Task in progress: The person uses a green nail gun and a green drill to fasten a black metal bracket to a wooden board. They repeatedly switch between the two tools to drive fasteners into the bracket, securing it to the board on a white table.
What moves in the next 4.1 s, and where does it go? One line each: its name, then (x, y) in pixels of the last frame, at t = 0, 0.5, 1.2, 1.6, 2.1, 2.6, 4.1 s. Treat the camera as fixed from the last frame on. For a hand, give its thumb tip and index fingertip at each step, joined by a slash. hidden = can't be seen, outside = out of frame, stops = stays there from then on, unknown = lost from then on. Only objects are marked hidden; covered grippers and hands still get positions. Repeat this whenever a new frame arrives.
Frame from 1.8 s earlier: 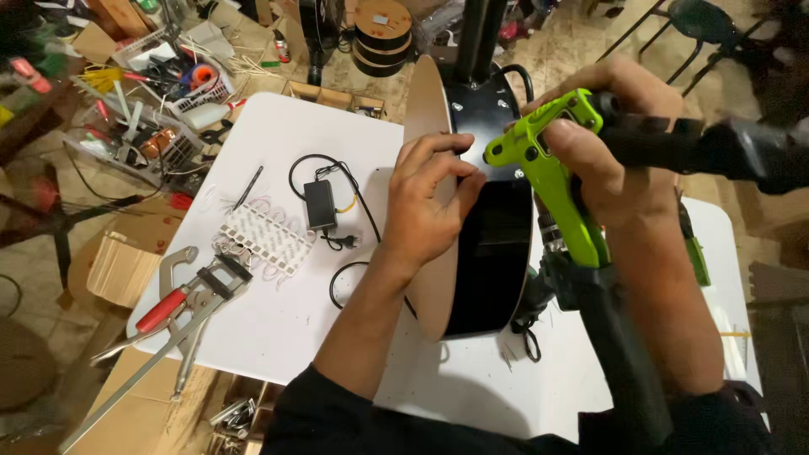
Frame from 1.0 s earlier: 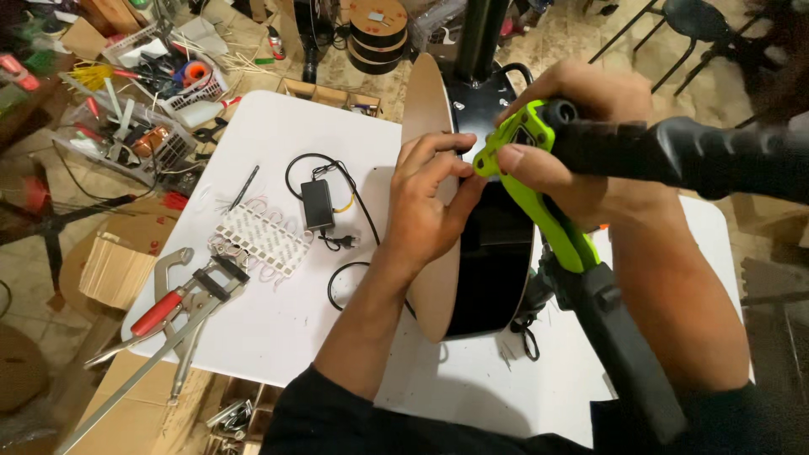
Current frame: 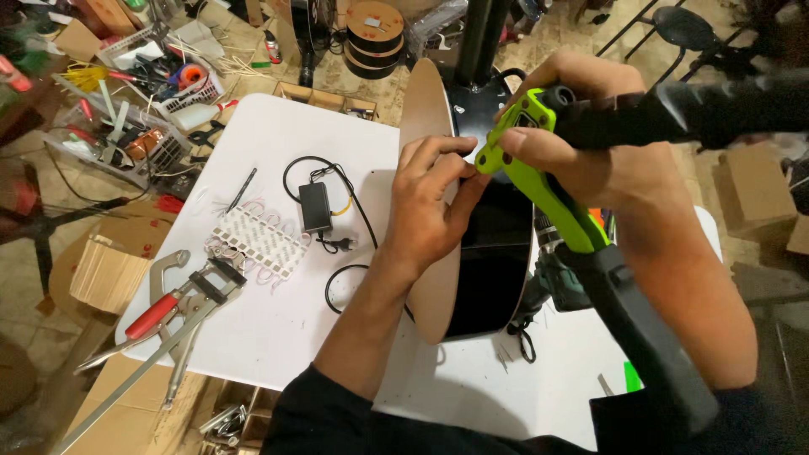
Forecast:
lime green hand riveter with black handles: (569, 171) (579, 168) (564, 189) (565, 195) (573, 209) (569, 229) (573, 236)
round black sign with wooden face and metal bracket: (465, 198) (465, 200) (465, 204) (453, 210) stops
left hand: (482, 172)/(475, 178) (483, 172)/(475, 176) (497, 219)/(464, 154) (491, 251)/(465, 227) (475, 162)/(541, 140) (479, 180)/(551, 167) (476, 186)/(534, 176)
right hand: (509, 138)/(516, 110) (512, 162)/(499, 124) (501, 182)/(482, 151) (504, 186)/(486, 153) (487, 211)/(482, 152) (719, 189)/(638, 105) unknown

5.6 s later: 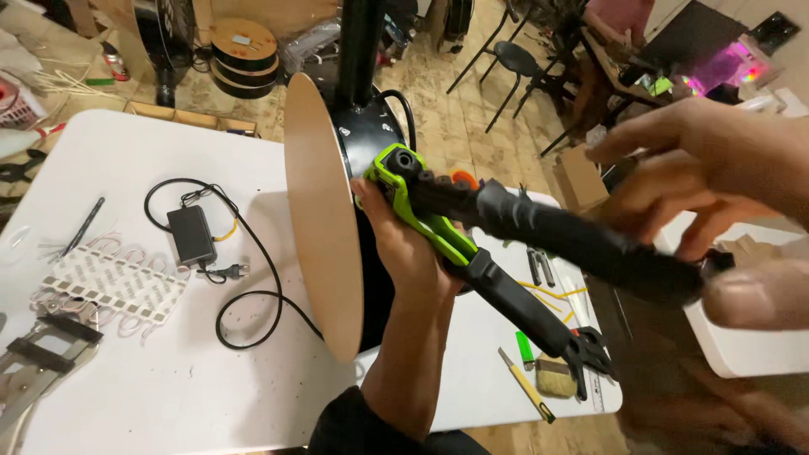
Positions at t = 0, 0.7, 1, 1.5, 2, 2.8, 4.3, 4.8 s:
lime green hand riveter with black handles: (455, 221) (454, 230) (448, 228) (459, 220) (464, 224) (465, 230) (493, 236) (503, 247)
round black sign with wooden face and metal bracket: (354, 212) (354, 212) (354, 212) (354, 212) (354, 212) (354, 212) (367, 201) (378, 207)
left hand: (354, 188)/(423, 168) (352, 179)/(421, 180) (354, 180)/(429, 188) (359, 191)/(432, 175) (360, 187)/(432, 184) (366, 198)/(443, 194) (389, 37)/(374, 20) (399, 50)/(376, 47)
right hand: (675, 284)/(588, 152) (519, 346)/(511, 308) (507, 339)/(509, 305) (662, 300)/(602, 179) (543, 325)/(516, 261) (570, 356)/(564, 332) (572, 310)/(551, 281) (581, 311)/(557, 286)

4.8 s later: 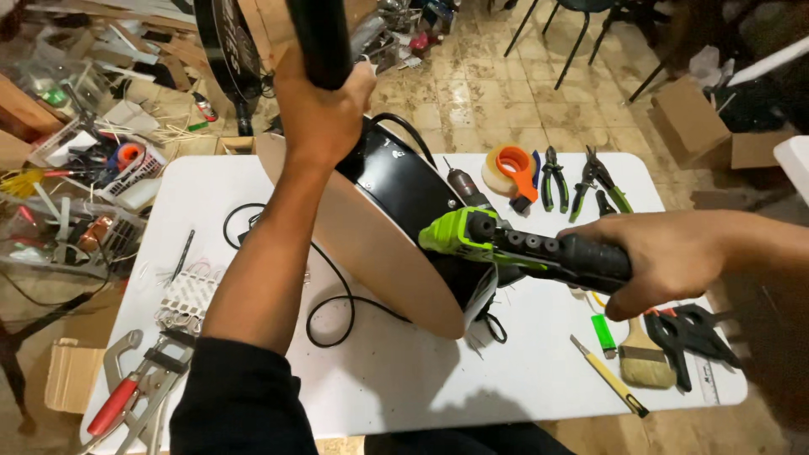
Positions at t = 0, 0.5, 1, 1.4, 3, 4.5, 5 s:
lime green hand riveter with black handles: (518, 248) (513, 257) (508, 260) (579, 274) (507, 269) (483, 286) (494, 280)
left hand: (366, 65)/(339, 70) (372, 75)/(347, 81) (367, 78)/(340, 82) (366, 73)/(353, 87) unknown
right hand: (616, 316)/(588, 285) (611, 333)/(567, 295) (579, 328)/(562, 295) (554, 352)/(534, 296) (506, 342)/(494, 309) (458, 335)/(477, 299) (467, 329)/(484, 292)

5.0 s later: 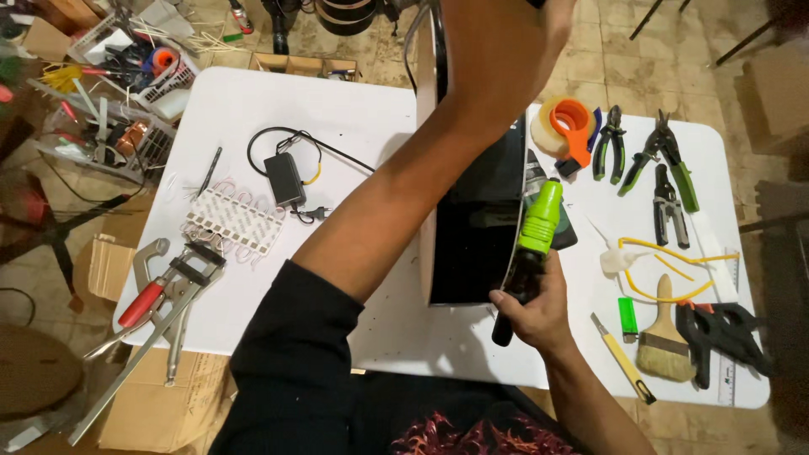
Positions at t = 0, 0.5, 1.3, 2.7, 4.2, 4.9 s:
lime green hand riveter with black handles: (533, 246) (542, 233) (574, 263) (671, 182) (686, 185) (681, 286)
right hand: (495, 293)/(520, 257) (498, 280)/(519, 232) (528, 289)/(559, 283) (686, 201)/(678, 178) (714, 200)/(681, 162) (684, 317)/(698, 253)

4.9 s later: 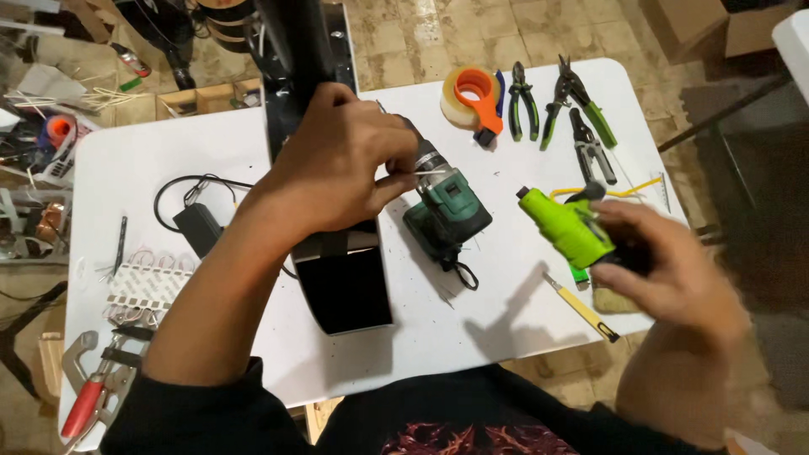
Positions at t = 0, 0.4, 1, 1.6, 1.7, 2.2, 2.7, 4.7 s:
lime green hand riveter with black handles: (588, 240) (558, 250) (520, 267) (493, 294) (494, 293) (492, 295) (488, 291) (488, 320)
round black sign with wooden face and metal bracket: (326, 177) (329, 180) (335, 188) (351, 175) (360, 172) (367, 180) (366, 188) (340, 178)
dark green cordless drill: (441, 196) (441, 196) (441, 196) (441, 196) (441, 196) (441, 196) (441, 196) (645, 135)
left hand: (411, 177)/(400, 177) (422, 214)/(405, 190) (335, 151)/(343, 98) (356, 140)/(347, 104) (361, 143)/(347, 105) (357, 150)/(339, 120) (360, 172)/(343, 124) (356, 160)/(275, 96)
right hand: (596, 270)/(595, 204) (538, 283)/(557, 225) (554, 313)/(552, 228) (467, 332)/(465, 302) (472, 332)/(470, 304) (481, 338)/(472, 320) (478, 306)/(483, 277) (729, 172)/(758, 132)

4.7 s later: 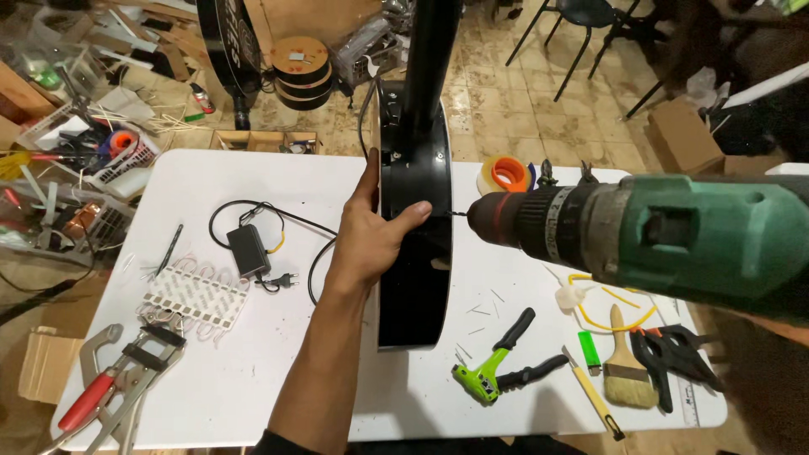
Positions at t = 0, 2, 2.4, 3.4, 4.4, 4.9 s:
round black sign with wooden face and metal bracket: (413, 217) (412, 197) (417, 193) (413, 186) (415, 190) (416, 192)
dark green cordless drill: (657, 234) hidden outside outside outside outside
left hand: (434, 205)/(376, 148) (427, 148)/(378, 108) (430, 139)/(384, 101) (428, 135)/(408, 89) (433, 136)/(413, 95) (441, 140)/(400, 92)

